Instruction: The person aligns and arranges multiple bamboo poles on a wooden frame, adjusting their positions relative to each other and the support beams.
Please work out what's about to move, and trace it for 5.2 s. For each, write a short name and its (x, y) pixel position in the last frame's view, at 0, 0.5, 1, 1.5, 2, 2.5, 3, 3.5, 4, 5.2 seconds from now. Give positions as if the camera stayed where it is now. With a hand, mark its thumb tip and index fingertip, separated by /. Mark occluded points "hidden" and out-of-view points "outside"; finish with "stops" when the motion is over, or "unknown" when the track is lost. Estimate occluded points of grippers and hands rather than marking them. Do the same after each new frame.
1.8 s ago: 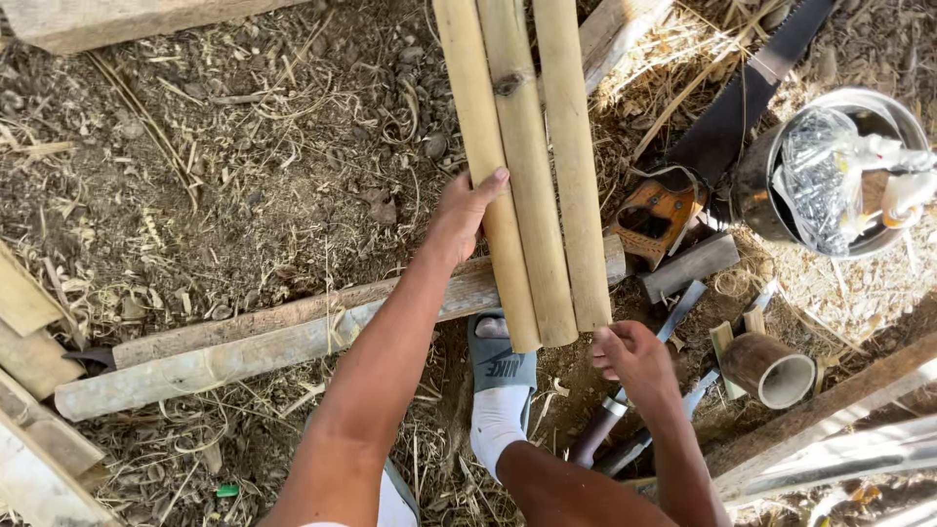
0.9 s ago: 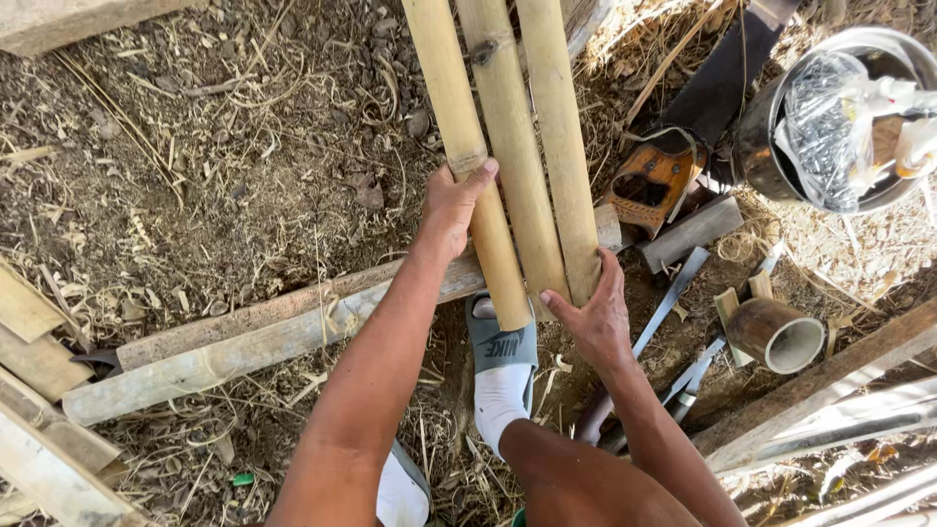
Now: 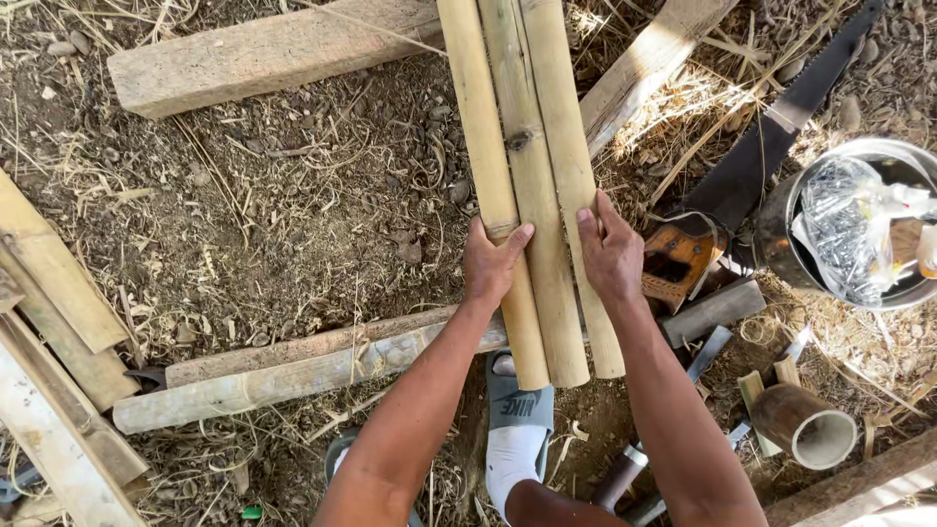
yellow bamboo slat with ringed node: (493, 190) (493, 223) stops
bamboo slat with dark knot: (536, 190) (509, 131) stops
pale bamboo slat: (575, 187) (547, 124) stops
speckled bamboo slat: (53, 271) (53, 271) (53, 271) (53, 271) (53, 271) (53, 271) outside outside (201, 283) (121, 224)
weathered gray bamboo slat: (359, 366) (359, 366) (378, 360) (365, 357) (368, 367) (337, 350) (349, 353) stops
left hand: (531, 222)/(504, 214) (461, 386)/(453, 325) (397, 383)/(384, 337) (390, 376)/(383, 333) (377, 381)/(380, 343) (343, 343)/(344, 337) (110, 328)/(61, 343) (201, 306)/(214, 294) (457, 425)/(458, 418) (372, 118)/(348, 114)
right hand: (583, 208)/(606, 189) (647, 273)/(668, 258) (614, 308)/(639, 292) (612, 310)/(637, 292) (606, 313)/(635, 295) (567, 297)/(614, 274) (656, 332)/(688, 308) (648, 315)/(663, 286) (483, 378)/(486, 365) (460, 415)/(454, 366)

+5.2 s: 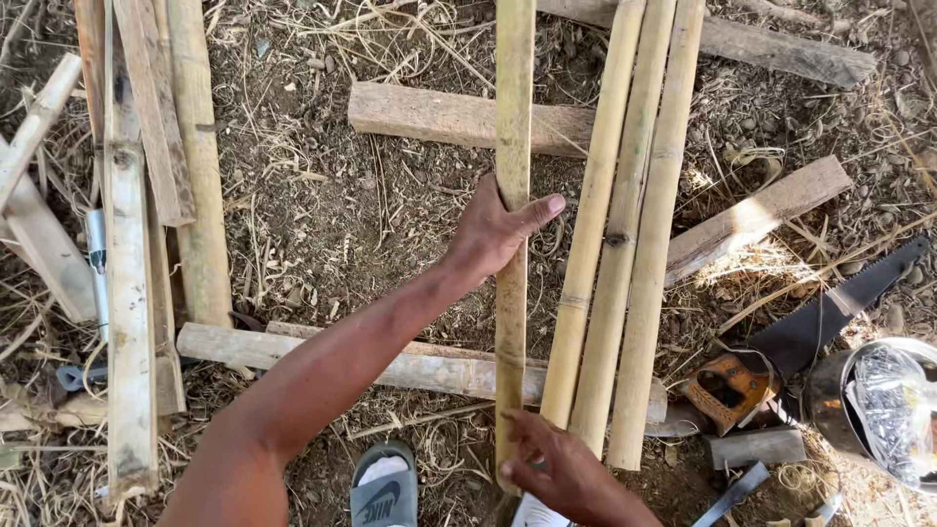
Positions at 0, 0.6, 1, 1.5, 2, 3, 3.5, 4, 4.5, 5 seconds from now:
speckled bamboo slat: (512, 234) (517, 263) (560, 259) (550, 270) (538, 273) (525, 282) (458, 270) (520, 284) (525, 297) (535, 297)
left hand: (560, 210)/(521, 197) (548, 218)/(525, 202) (551, 325)/(546, 309) (536, 302)/(525, 276) (531, 295)/(526, 284) (511, 287)/(508, 296) (446, 276)/(441, 279) (505, 301)/(502, 308) (506, 307)/(506, 314) (516, 318)/(514, 315)
right hand: (509, 465)/(508, 421) (522, 483)/(521, 489) (542, 439)/(533, 445) (549, 466)/(548, 440) (546, 464)/(543, 446) (546, 468)/(543, 451) stops

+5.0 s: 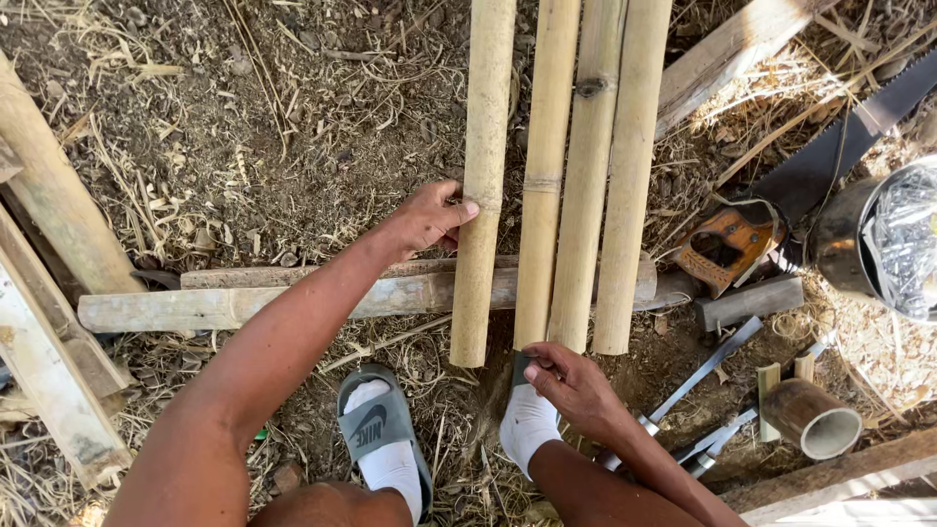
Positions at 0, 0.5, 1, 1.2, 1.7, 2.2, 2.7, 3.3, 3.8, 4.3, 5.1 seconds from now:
speckled bamboo slat: (482, 183) (500, 183) (499, 184) (497, 179) (495, 179) (470, 136) stops
bamboo slat with end node: (53, 373) (53, 373) (53, 373) (53, 373) (53, 373) (53, 373) outside outside (132, 214) (408, 163) (414, 150)
left hand: (475, 210)/(475, 205) (491, 190)/(495, 187) (503, 195)/(485, 144) (504, 178)/(482, 117) (497, 175)/(479, 115) (437, 172)/(404, 112) (61, 300)/outside outside (242, 200)/(275, 192) (428, 167)/(420, 171) (283, 147)/(252, 120)
right hand: (529, 370)/(527, 354) (528, 375)/(527, 356) (531, 369)/(533, 347) (540, 367)/(547, 342) (540, 372)/(546, 349) (534, 369)/(538, 347) (524, 359)/(529, 338) (531, 356)/(539, 339) (537, 368)/(542, 346) (562, 365)/(566, 344) (577, 358)/(582, 335)

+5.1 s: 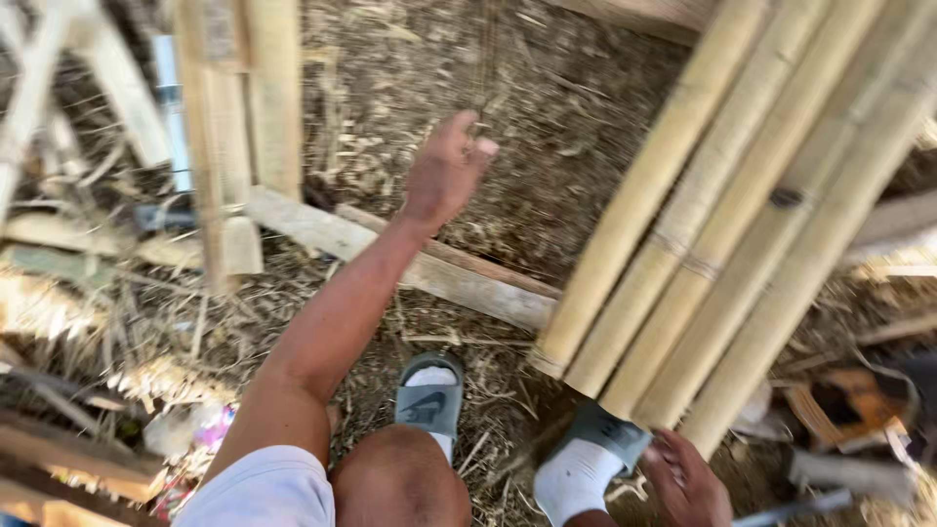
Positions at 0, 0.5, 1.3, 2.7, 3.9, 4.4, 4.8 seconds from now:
light yellow bamboo slat: (231, 161) (206, 146) (389, 213) (683, 229) (551, 236) (548, 247) (554, 249)
bamboo slat with brown end: (202, 154) (153, 129) (399, 257) (562, 224) (604, 237) stops
left hand: (479, 153)/(460, 122) (206, 210)/(185, 222) (457, 361)/(470, 358) (534, 211)/(534, 220) (558, 265)/(530, 269) (548, 283)/(509, 273) (555, 277)/(525, 255)
right hand: (650, 450)/(659, 429) (633, 433)/(646, 414) (560, 426)/(559, 381) (642, 411)/(686, 365) (560, 453)/(574, 394) (595, 440)/(610, 397) (593, 434)/(607, 399)

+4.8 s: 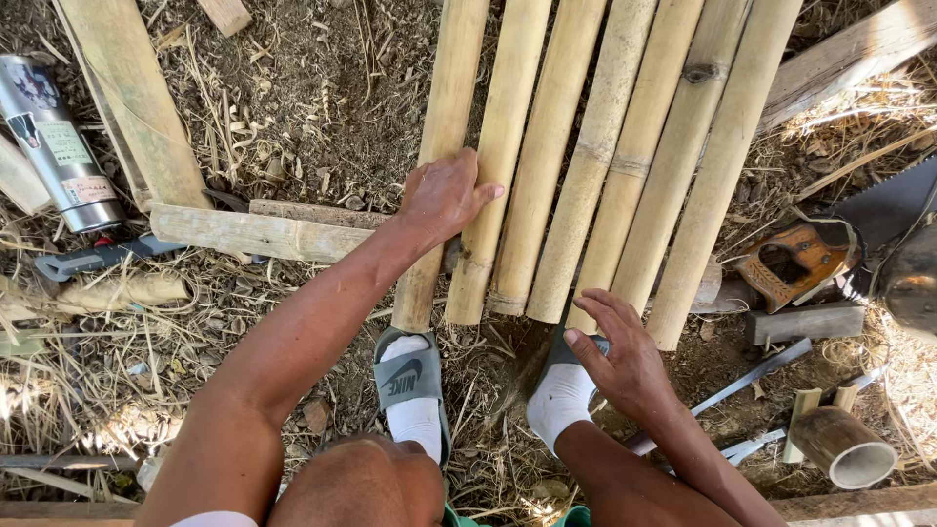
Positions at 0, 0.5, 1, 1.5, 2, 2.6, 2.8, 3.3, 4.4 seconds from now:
light yellow bamboo slat: (495, 161) (498, 151) (473, 158) outside hidden hidden hidden hidden (564, 34)
left hand: (502, 190)/(467, 175) (517, 183)/(478, 157) (457, 223)/(442, 224) (182, 463)/(200, 434) unknown
right hand: (570, 335)/(580, 299) (568, 335)/(576, 302) (642, 294)/(686, 230) unknown

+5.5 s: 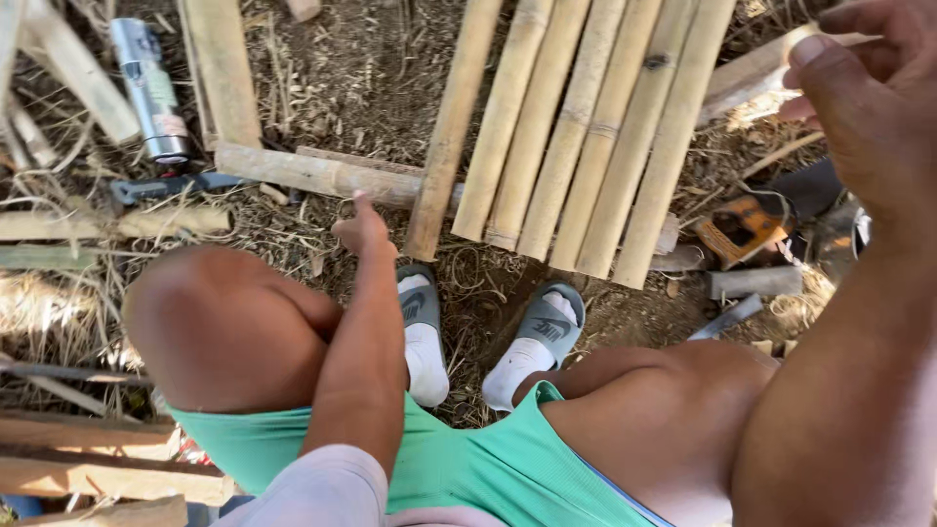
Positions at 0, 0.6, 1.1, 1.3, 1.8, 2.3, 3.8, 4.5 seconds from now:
bamboo slat with brown end: (452, 132) (452, 132) (452, 132) (452, 132) (452, 132) (452, 132) (457, 90) outside
weathered gray bamboo slat: (395, 187) (417, 187) (413, 189) (412, 192) (409, 167) (410, 160) (388, 160) (388, 160)
left hand: (360, 190)/(341, 222) (384, 156)/(345, 200) (378, 157)/(345, 197) (378, 156)/(345, 199) (377, 134)/(343, 176) (381, 120)/(336, 170) (451, 106)/(439, 94) (274, 22)/(238, 60)
right hand: (815, 50)/(836, 25) (758, 87)/(791, 62) (724, 106)/(758, 83) (726, 109)/(762, 83) (732, 115)/(772, 85) (738, 107)/(779, 76) (712, 114)/(751, 83) (718, 91)/outside

